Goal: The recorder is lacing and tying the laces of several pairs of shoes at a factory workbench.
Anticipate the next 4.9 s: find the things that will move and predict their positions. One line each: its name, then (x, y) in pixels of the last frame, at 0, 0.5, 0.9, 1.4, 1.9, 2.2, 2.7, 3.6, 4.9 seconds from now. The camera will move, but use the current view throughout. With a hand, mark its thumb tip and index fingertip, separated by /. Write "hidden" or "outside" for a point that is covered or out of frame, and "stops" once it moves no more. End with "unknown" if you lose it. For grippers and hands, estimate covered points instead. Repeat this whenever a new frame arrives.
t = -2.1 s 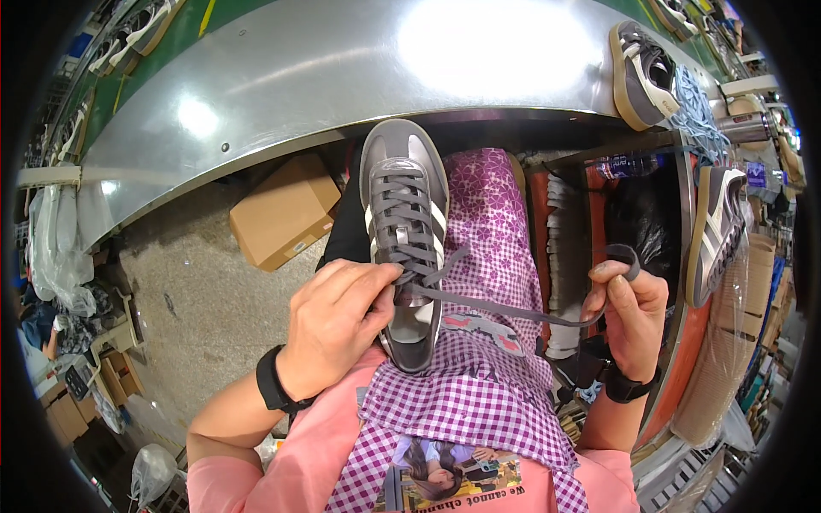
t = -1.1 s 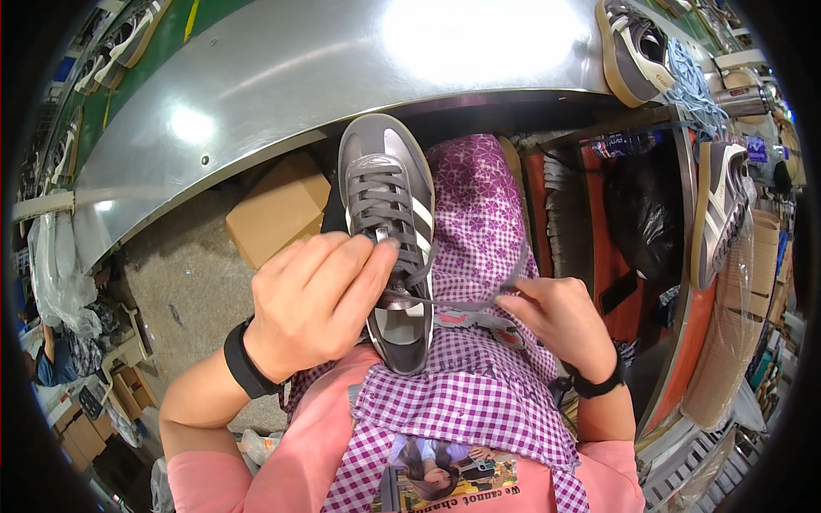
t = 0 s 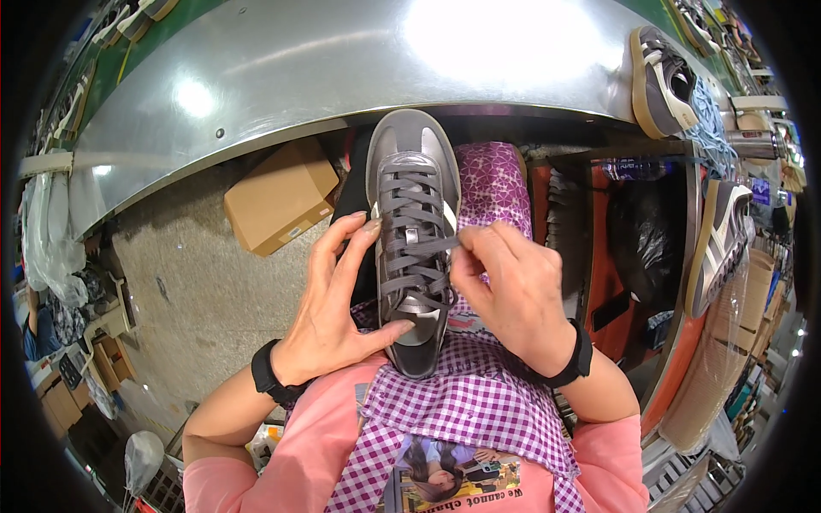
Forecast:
dark grey shoelace: (417, 250) (418, 244) (416, 245) (415, 250) (416, 247) (410, 245) (408, 244) (416, 231) (412, 232)
left hand: (400, 324)/(377, 225) (380, 259)/(389, 220) (377, 243)/(406, 214) (374, 251)/(401, 219) (358, 227)/(418, 196) (374, 265)/(404, 225) (364, 276)/(368, 192) (378, 226)/(380, 192) (383, 213)/(422, 154)
right hand: (452, 260)/(465, 250) (471, 247)/(482, 241) (449, 280)/(467, 239) (437, 320)/(453, 264) (451, 308)/(462, 262) (450, 241)/(452, 224) (451, 225)/(459, 215) (460, 213)/(483, 207) (437, 197)/(447, 193)

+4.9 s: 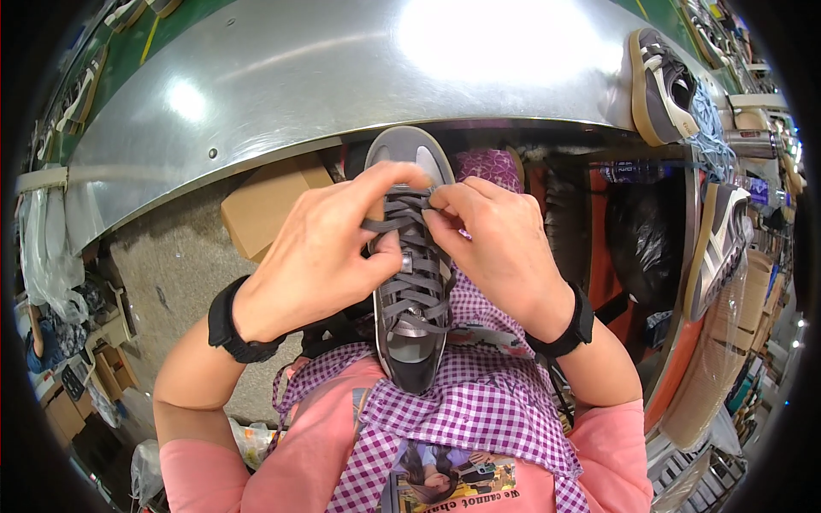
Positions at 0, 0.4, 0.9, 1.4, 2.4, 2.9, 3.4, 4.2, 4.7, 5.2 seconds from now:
left hand: (381, 236)/(420, 176) (351, 250)/(359, 182) (353, 218)/(362, 186) (382, 201)/(391, 170) (364, 209)/(370, 183) (387, 221)/(398, 197) (346, 235)/(358, 201) (352, 222)/(373, 195) (322, 232)/(314, 198) (341, 258)/(339, 233)
right hand: (435, 216)/(445, 211) (433, 197)/(449, 190) (442, 185)/(451, 173) (463, 213)/(477, 207) (426, 178)/(429, 198) (456, 160)/(440, 194) (477, 195)/(457, 188) (437, 219)/(439, 198) (455, 234)/(467, 220) (467, 225)/(469, 239)

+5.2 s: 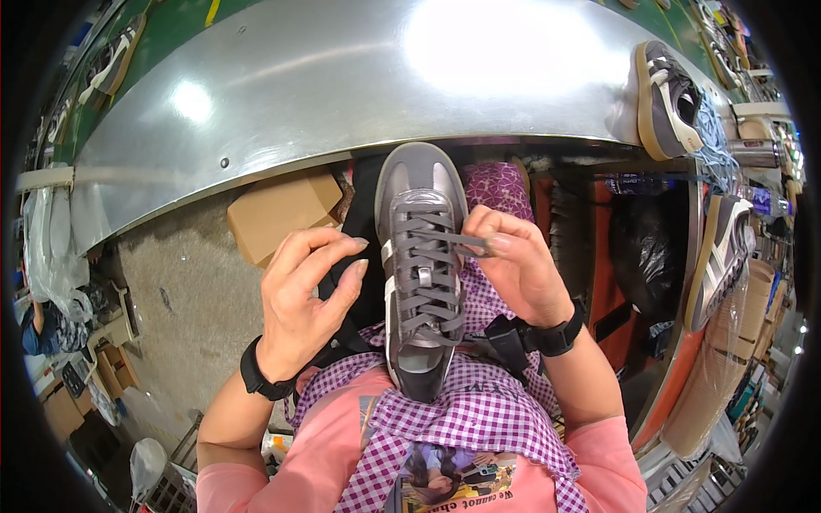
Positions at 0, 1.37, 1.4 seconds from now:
dark grey shoelace: (428, 267) (414, 280) (412, 272)
left hand: (353, 270)/(352, 245) (336, 266)/(353, 246) (337, 261)/(355, 239)
right hand: (477, 241)/(478, 254) (444, 283)/(445, 270) (436, 282)/(437, 268)

